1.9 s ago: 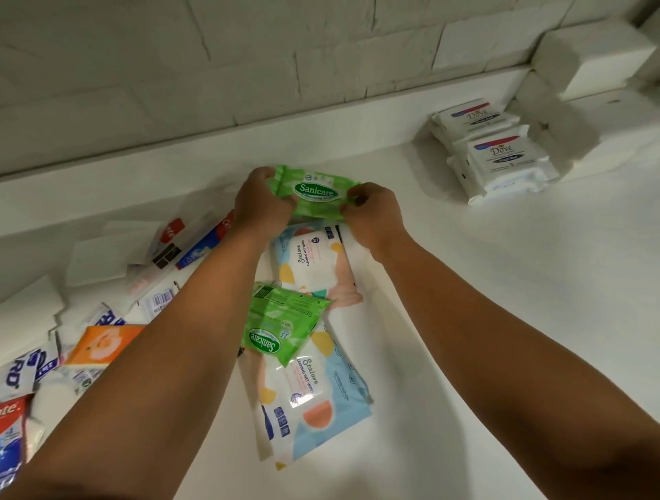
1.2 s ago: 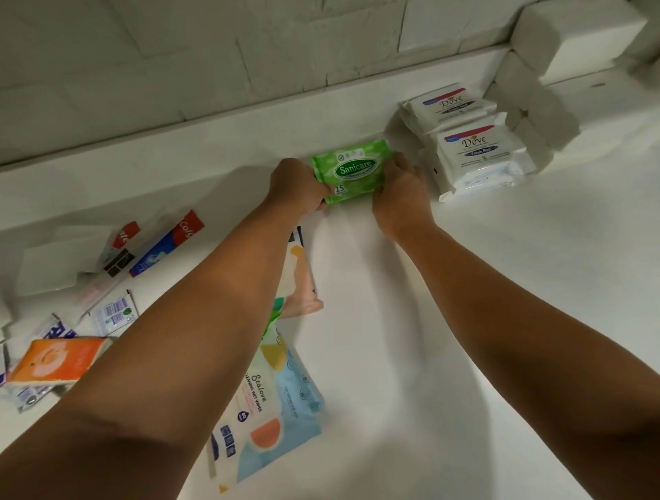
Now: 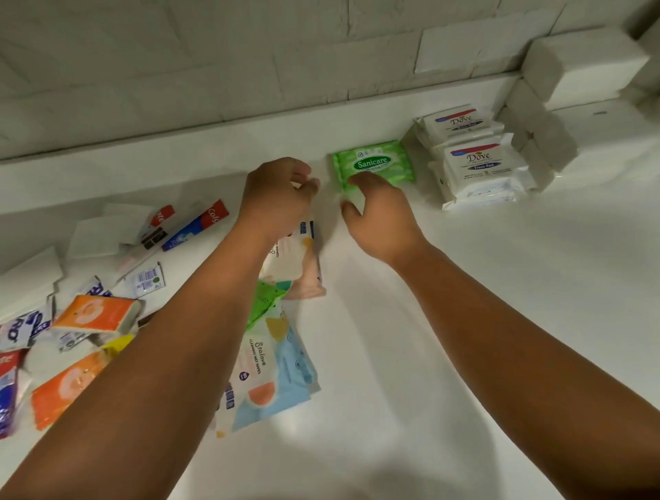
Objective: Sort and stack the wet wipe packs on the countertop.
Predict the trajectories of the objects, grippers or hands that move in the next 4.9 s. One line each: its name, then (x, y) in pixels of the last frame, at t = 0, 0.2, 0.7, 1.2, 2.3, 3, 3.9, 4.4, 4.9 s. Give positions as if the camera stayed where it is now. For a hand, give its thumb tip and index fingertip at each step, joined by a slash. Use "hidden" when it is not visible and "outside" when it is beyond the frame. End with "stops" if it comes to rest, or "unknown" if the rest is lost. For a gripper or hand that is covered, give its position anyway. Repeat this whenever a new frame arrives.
green Sanicare wipes pack: (265, 299) (265, 299) (245, 295) (245, 287) (361, 217) (364, 163) stops
pastel patterned wipes pack: (295, 260) (295, 260) (295, 260) (295, 260) (295, 260) (295, 260) (295, 260) (295, 260) (280, 252)
left hand: (314, 176)/(308, 169) (277, 218)/(276, 205) (175, 310)/(210, 284) (191, 312)/(208, 283) (337, 219)/(337, 218) (358, 161)/(344, 170) (331, 164)/(316, 154) (272, 227)/(266, 211) (254, 255)/(244, 241)
right hand: (346, 200)/(352, 177) (312, 230)/(316, 208) (247, 349)/(240, 300) (244, 311)/(233, 291) (399, 208)/(391, 200) (402, 189)/(396, 170) (379, 186)/(380, 158) (325, 241)/(326, 219) (298, 265)/(305, 244)

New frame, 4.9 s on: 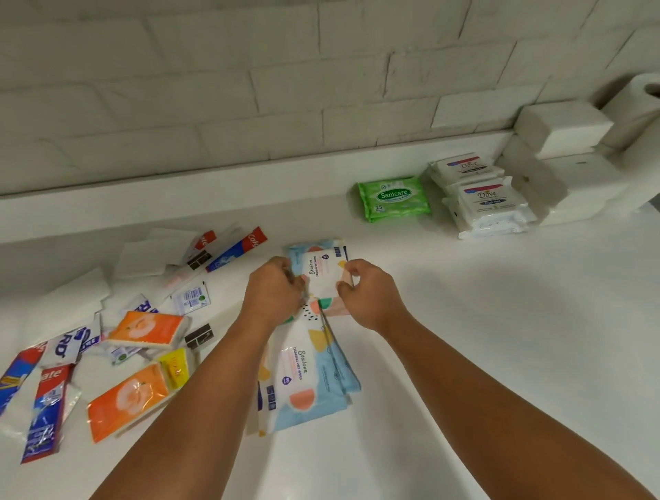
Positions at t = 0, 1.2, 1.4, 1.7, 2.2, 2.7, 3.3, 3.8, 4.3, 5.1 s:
pastel patterned wipes pack: (321, 271) (318, 211) (312, 212) (316, 208) (316, 206) (312, 219) stops
pastel patterned wipes pack: (296, 369) (296, 369) (296, 369) (296, 369) (296, 369) (296, 369) (297, 354) (300, 351) (310, 320) (315, 198)
left hand: (300, 273)/(288, 261) (294, 234)/(294, 231) (290, 233)/(290, 230) (295, 227)/(291, 222) (288, 217)/(278, 214) (274, 272)/(269, 258) (283, 355)/(251, 324) (291, 369)/(253, 326) (284, 325)/(275, 307) (297, 209)/(297, 214)
right hand: (342, 281)/(345, 264) (343, 221)/(353, 215) (349, 228)/(347, 215) (350, 233)/(342, 229) (341, 234)/(335, 228) (313, 285)/(315, 265) (300, 390)/(314, 331) (317, 367)/(316, 346) (330, 302)/(325, 310) (347, 188)/(345, 198)

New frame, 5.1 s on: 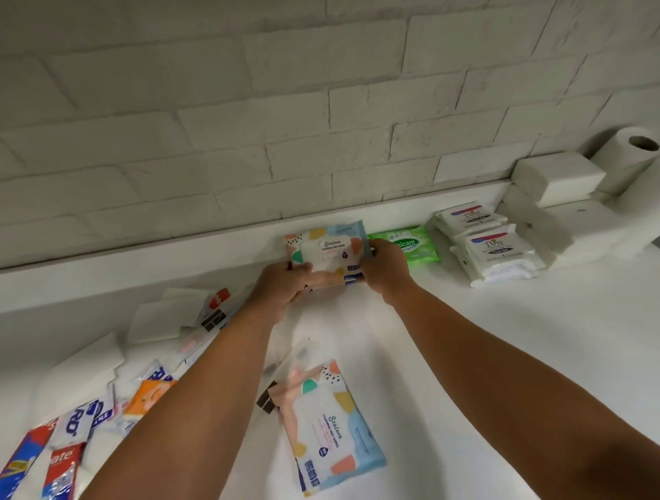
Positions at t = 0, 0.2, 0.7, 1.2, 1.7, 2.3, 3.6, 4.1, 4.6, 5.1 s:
pastel patterned wipes pack: (327, 426) (327, 426) (327, 426) (327, 426) (327, 426) (327, 426) (329, 418) (326, 323) (327, 252) (325, 255)
left hand: (311, 267)/(311, 271) (308, 267)/(304, 269) (305, 272)/(303, 280) (304, 273)/(302, 277) (302, 285)/(303, 286) (304, 282)/(303, 278) (328, 423)/(309, 389) (303, 318)/(301, 316) (297, 254)/(297, 255) (303, 261)/(300, 263)
right hand: (359, 245)/(357, 254) (369, 263)/(363, 252) (357, 273)/(349, 260) (364, 272)/(352, 257) (354, 279)/(340, 267) (360, 271)/(355, 257) (343, 446)/(351, 434) (356, 334)/(359, 331) (368, 247)/(358, 254) (361, 254)/(358, 258)

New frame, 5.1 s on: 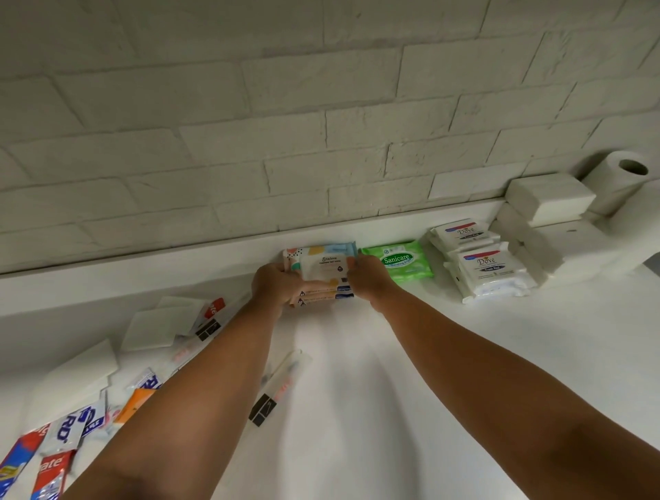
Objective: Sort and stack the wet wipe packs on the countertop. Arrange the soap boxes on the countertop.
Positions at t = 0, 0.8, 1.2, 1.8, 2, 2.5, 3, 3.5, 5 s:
small orange pack: (135, 404) (135, 404) (135, 404) (160, 433) (176, 468) outside outside outside outside
red and blue Colgate sachet: (237, 326) (237, 326) (237, 326) (250, 324) (262, 337) (311, 368) (325, 373) (323, 373) (329, 364)
flat white packet: (151, 329) (151, 329) (151, 329) (156, 342) (170, 361) (212, 398) (224, 419) (220, 419) (229, 425)
clear toothbrush packet with black label: (207, 330) (207, 330) (208, 335) (210, 344) (221, 362) (266, 400) (280, 415) stops
small white barcode sachet: (197, 370) (197, 370) (197, 370) (208, 388) (222, 411) (272, 458) (291, 477) (291, 477) (282, 474)
left hand: (298, 274)/(295, 275) (286, 270)/(287, 284) (220, 302)/(202, 288) (212, 355)/(194, 325) (225, 375)/(205, 343) (274, 416)/(247, 377) (289, 433)/(261, 394) (288, 435)/(259, 396) outside
right hand: (354, 268)/(352, 272) (343, 276)/(339, 271) (254, 313)/(251, 295) (227, 383)/(231, 333) (236, 399)/(241, 346) (287, 434)/(286, 379) (301, 447)/(296, 391) (298, 449)/(294, 392) outside

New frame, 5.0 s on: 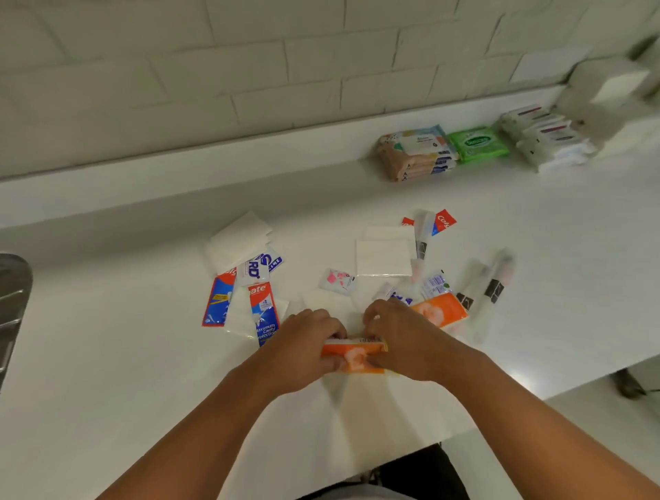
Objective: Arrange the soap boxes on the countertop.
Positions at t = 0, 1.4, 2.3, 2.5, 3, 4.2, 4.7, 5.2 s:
small orange pack: (355, 357) (363, 169) (362, 167) (362, 167) (362, 167) (362, 167) hidden hidden
small orange pack: (439, 311) (439, 311) (439, 311) (439, 311) (442, 311) (392, 177) (366, 155) (369, 155)
left hand: (350, 359)/(347, 336) (362, 173)/(359, 178) (386, 183)/(383, 183) (411, 222)/(410, 217) (444, 333)/(431, 308) (392, 198)/(393, 193) (367, 168)/(366, 173) (369, 163)/(369, 178)
right hand: (362, 358)/(363, 338) (390, 184)/(375, 182) (415, 194)/(400, 188) (437, 225)/(421, 220) (459, 307)/(446, 295) (411, 191)/(399, 188) (391, 163)/(380, 172) (388, 162)/(378, 168)

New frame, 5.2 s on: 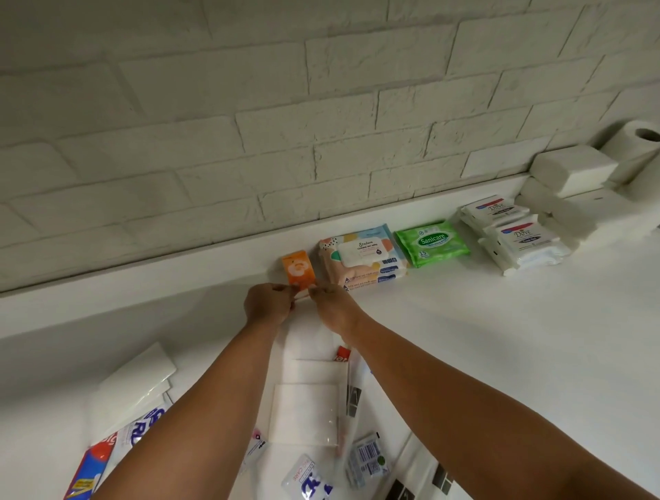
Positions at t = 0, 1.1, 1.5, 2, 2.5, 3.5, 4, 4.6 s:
small yellow pack: hidden outside outside outside (298, 358) (297, 269) (301, 268) (297, 273)
left hand: (299, 280)/(297, 298) outside outside outside (293, 377)/(289, 364) (296, 278)/(292, 287) (284, 275)/(279, 275) (297, 417)/(292, 368)
right hand: (313, 286)/(306, 289) outside outside outside (327, 359)/(324, 333) (326, 291)/(318, 279) (315, 299)/(310, 280) (311, 409)/(312, 372)

